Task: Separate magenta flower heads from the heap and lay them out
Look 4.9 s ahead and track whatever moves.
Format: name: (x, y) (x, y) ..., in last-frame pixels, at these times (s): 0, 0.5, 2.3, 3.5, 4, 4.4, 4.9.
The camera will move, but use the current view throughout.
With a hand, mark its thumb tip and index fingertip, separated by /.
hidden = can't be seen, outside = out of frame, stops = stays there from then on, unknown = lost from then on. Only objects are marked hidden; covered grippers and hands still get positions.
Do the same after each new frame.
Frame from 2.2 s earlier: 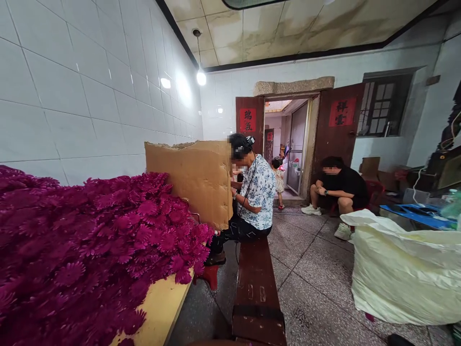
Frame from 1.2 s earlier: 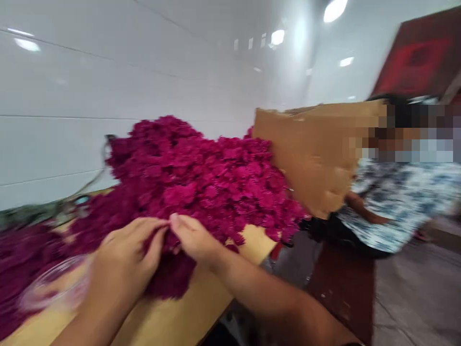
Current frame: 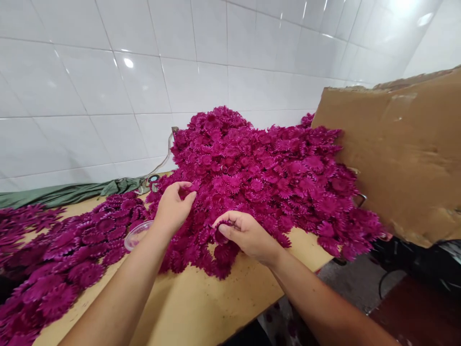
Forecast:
small stack of magenta flower heads: (223, 233) (234, 215) (216, 203) (227, 183) (244, 184) (230, 183) (238, 200)
left hand: (192, 191)/(190, 185) (237, 215)/(236, 210) (220, 189)/(207, 204) (233, 183)/(225, 189) (223, 178)/(219, 176) (230, 177)/(225, 175) (212, 182)/(212, 176)
right hand: (218, 228)/(216, 229) (229, 203)/(235, 222) (217, 201)/(217, 203) (229, 187)/(230, 184) (245, 172)/(249, 190) (232, 186)/(238, 198) (230, 197)/(234, 201)

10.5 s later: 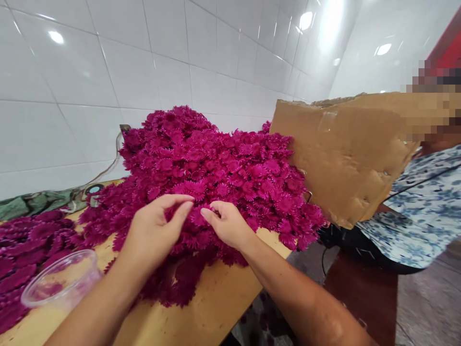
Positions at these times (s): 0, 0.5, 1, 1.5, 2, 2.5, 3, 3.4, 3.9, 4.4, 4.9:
small stack of magenta flower heads: (201, 215) (204, 212) (208, 215) (210, 213) (214, 211) (216, 217) (211, 209) (206, 216) (212, 214) (213, 224) (214, 216)
left hand: (190, 205)/(192, 202) (199, 207)/(200, 210) (192, 203)/(195, 201) (212, 219)/(211, 205) (219, 218)/(218, 211) (166, 192)/(155, 177) (217, 213)/(214, 201) (186, 192)/(190, 194) (210, 212)/(211, 211) (165, 184)/(161, 181) (215, 218)/(217, 218)
right hand: (201, 210)/(211, 221) (201, 213)/(207, 223) (210, 212)/(218, 222) (208, 213)/(212, 218) (215, 200)/(220, 219) (213, 216)/(213, 211) (212, 199)/(214, 218) (207, 218)/(211, 221) (212, 204)/(222, 220) (211, 220)/(213, 221) (214, 204)/(224, 222)

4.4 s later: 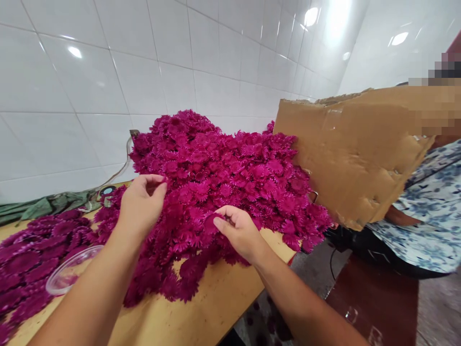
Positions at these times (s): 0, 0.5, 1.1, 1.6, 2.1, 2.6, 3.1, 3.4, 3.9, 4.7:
small stack of magenta flower heads: (214, 223) (215, 215) (215, 216) (208, 219) (214, 215) (208, 219) (198, 220) (190, 227) (166, 219) (173, 226)
left hand: (169, 185)/(166, 181) (215, 217)/(219, 218) (187, 204)/(188, 197) (202, 206)/(203, 211) (211, 215)/(208, 211) (212, 221)/(208, 227) (197, 217)/(184, 234) (194, 217)/(181, 237) (171, 220)/(161, 217) (182, 219)/(176, 239)
right hand: (211, 219)/(214, 220) (214, 203)/(225, 221) (212, 212)/(218, 217) (208, 215)/(213, 225) (215, 214)/(219, 222) (211, 215)/(212, 223) (198, 220)/(198, 215) (182, 235)/(191, 227) (210, 199)/(215, 202) (176, 233)/(177, 232)

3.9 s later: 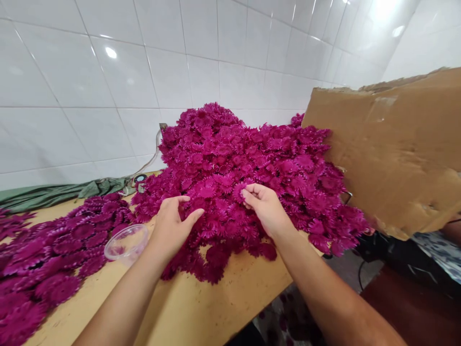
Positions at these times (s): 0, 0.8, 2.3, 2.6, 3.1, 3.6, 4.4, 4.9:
small stack of magenta flower heads: (196, 207) (204, 213) (208, 220) (206, 231) (202, 223) (193, 219) (194, 222) (191, 235)
left hand: (201, 208)/(191, 205) (213, 208)/(206, 227) (215, 219)/(209, 232) (214, 227)/(209, 238) (214, 222)/(204, 240) (200, 210)/(197, 231) (196, 213)/(200, 238) (200, 229)/(198, 241)
right hand: (238, 191)/(243, 195) (207, 220)/(208, 220) (212, 212)/(211, 218) (246, 175)/(242, 174) (207, 224)/(206, 224) (231, 185)/(231, 188) (200, 222)/(202, 224) (242, 178)/(242, 180)

